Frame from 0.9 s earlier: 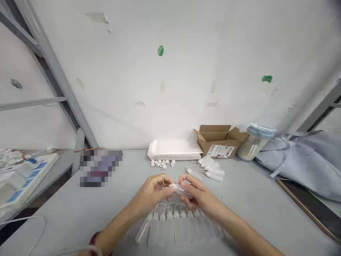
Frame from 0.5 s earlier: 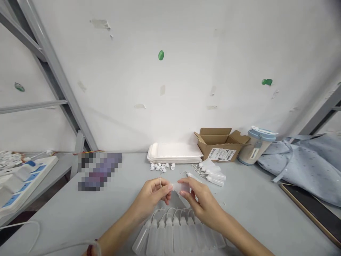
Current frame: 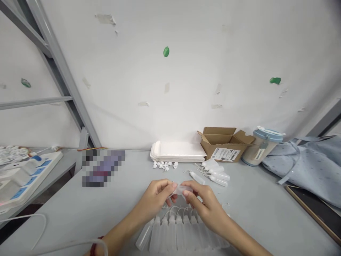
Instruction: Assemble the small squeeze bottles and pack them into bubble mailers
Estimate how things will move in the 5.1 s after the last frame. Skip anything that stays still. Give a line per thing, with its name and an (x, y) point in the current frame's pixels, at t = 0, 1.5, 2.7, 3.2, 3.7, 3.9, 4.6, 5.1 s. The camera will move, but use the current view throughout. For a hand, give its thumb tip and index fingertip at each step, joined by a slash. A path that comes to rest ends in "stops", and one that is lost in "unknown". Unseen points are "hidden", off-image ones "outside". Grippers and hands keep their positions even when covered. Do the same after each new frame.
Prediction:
small translucent squeeze bottle: (182, 190) (181, 193) (181, 192) (186, 195) (186, 195) (186, 195) (199, 174) (199, 172)
left hand: (178, 182)/(178, 198) (175, 185)/(169, 193) (175, 187)/(171, 199) (169, 177)/(171, 191) (166, 177)/(172, 175) (166, 182)/(173, 179) (162, 183)/(169, 186) (162, 182)/(170, 186)
right hand: (184, 190)/(179, 191) (184, 192)/(185, 203) (181, 187)/(191, 207) (195, 172)/(200, 185) (205, 170)/(201, 174) (204, 171)/(199, 169) (200, 180)/(193, 182) (207, 177)/(206, 182)

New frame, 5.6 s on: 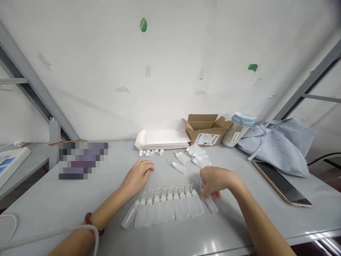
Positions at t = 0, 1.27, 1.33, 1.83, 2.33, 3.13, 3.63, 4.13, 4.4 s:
small translucent squeeze bottle: (210, 202) (173, 170) (172, 169) (172, 170) (173, 171) (172, 171) (172, 171) stops
small white bottle cap: hidden (168, 243) (167, 242) (163, 229) (158, 215) (158, 174) (161, 172) (161, 168) (162, 167)
left hand: (148, 169)/(154, 171) (136, 242)/(144, 231) unknown
right hand: (207, 196)/(215, 196) (170, 168)/(172, 171) (170, 168)/(172, 171) (170, 169)/(172, 173) (169, 169)/(172, 172) (168, 172)/(166, 166) (168, 172)/(167, 170) (170, 172)/(164, 170) (171, 173)/(162, 164)

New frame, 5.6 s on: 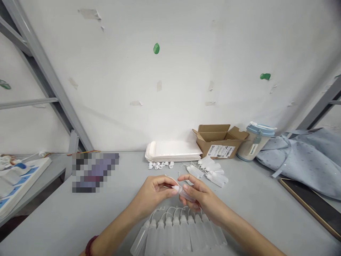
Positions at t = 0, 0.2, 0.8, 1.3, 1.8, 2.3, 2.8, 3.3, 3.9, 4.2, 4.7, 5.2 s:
small translucent squeeze bottle: (185, 193) (184, 192) (186, 195) (186, 196) (186, 198) (185, 197) (182, 194) (182, 189) (184, 185) (183, 190) stops
left hand: (179, 192)/(179, 189) (179, 191)/(180, 189) (180, 195)/(182, 192) (181, 193)/(182, 202) (180, 193)/(182, 202) (180, 189)/(177, 206) (178, 187)/(175, 203) (177, 187)/(176, 201) (171, 179)/(168, 199) (178, 188)/(174, 206) (177, 196)/(175, 202) (176, 194)/(175, 206)
right hand: (183, 183)/(179, 183) (182, 184)/(178, 183) (182, 183)/(180, 184) (183, 184)/(179, 185) (182, 186)/(179, 186) (183, 185)/(179, 186) (182, 188)/(178, 185) (185, 185)/(182, 192) (188, 183)/(184, 187) (185, 184)/(184, 194) (183, 181)/(191, 196) (184, 190)/(184, 197)

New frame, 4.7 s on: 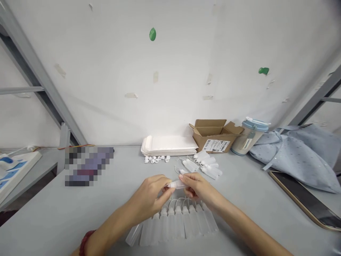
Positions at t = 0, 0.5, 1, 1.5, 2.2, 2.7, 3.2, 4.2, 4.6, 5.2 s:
small translucent squeeze bottle: (179, 185) (177, 184) (197, 162) (194, 157) (197, 159) (195, 162) (195, 162) hidden hidden hidden
small translucent squeeze bottle: (210, 220) (210, 220) (210, 220) (210, 220) (210, 220) (210, 220) (214, 218) (177, 190) (177, 192) (179, 186)
small white bottle cap: hidden hidden hidden hidden hidden (147, 170) (149, 173) (168, 177) (171, 180) (169, 178)
left hand: (173, 188)/(171, 194) (172, 186)/(170, 197) (150, 163)/(151, 170) (145, 165)/(152, 163) (147, 167)/(152, 169) (146, 172)/(150, 170) (148, 174)/(152, 173) (169, 178)/(169, 174) (171, 180)/(172, 174) (170, 177)/(168, 172)
right hand: (178, 174)/(187, 188) (179, 182)/(179, 189) (193, 162)/(189, 162) (198, 159)/(193, 153) (197, 163)/(193, 163) (207, 187)/(215, 195) (212, 215)/(223, 219) (177, 192)/(175, 194) (177, 189)/(176, 199) (176, 179)/(175, 180)

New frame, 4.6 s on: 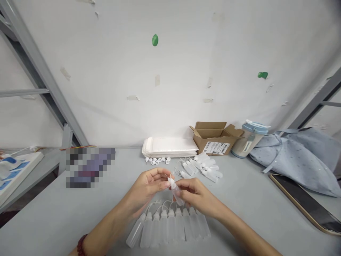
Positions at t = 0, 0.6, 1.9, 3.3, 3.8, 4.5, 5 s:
small translucent squeeze bottle: (177, 194) (179, 187) (180, 190) (181, 191) (180, 191) (180, 191) (179, 181)
right hand: (177, 191)/(176, 201) (176, 181)/(175, 182) (178, 179)/(179, 183) (177, 177)/(180, 184) (177, 177)/(180, 183) (177, 177)/(179, 183) (179, 181)/(180, 181)

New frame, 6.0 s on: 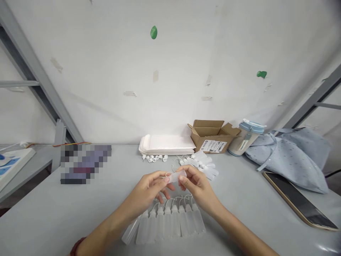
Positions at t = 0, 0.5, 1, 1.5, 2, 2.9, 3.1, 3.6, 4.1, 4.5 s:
small translucent squeeze bottle: (178, 176) (178, 176) (176, 182) (176, 180) (176, 187) (192, 159) (192, 159) (192, 159) (190, 159) (189, 162)
small white bottle cap: (169, 178) (169, 179) (170, 186) (169, 185) (169, 190) (185, 157) (185, 157) (185, 158) (183, 159) (182, 161)
left hand: (171, 176)/(175, 183) (170, 176)/(173, 189) (169, 190)/(169, 197) (170, 181)/(164, 206) (171, 192)/(164, 203) (144, 167)/(149, 177) (144, 166)/(149, 176) (142, 167)/(148, 174) (143, 170)/(149, 180) (143, 170)/(149, 181)
right hand: (180, 175)/(177, 175) (179, 175)/(176, 174) (179, 174)/(178, 183) (180, 176)/(176, 180) (181, 179)/(180, 188) (195, 158)/(193, 157) (194, 159)/(192, 157) (194, 159)/(192, 157) (192, 161)/(190, 157) (191, 162)/(190, 159)

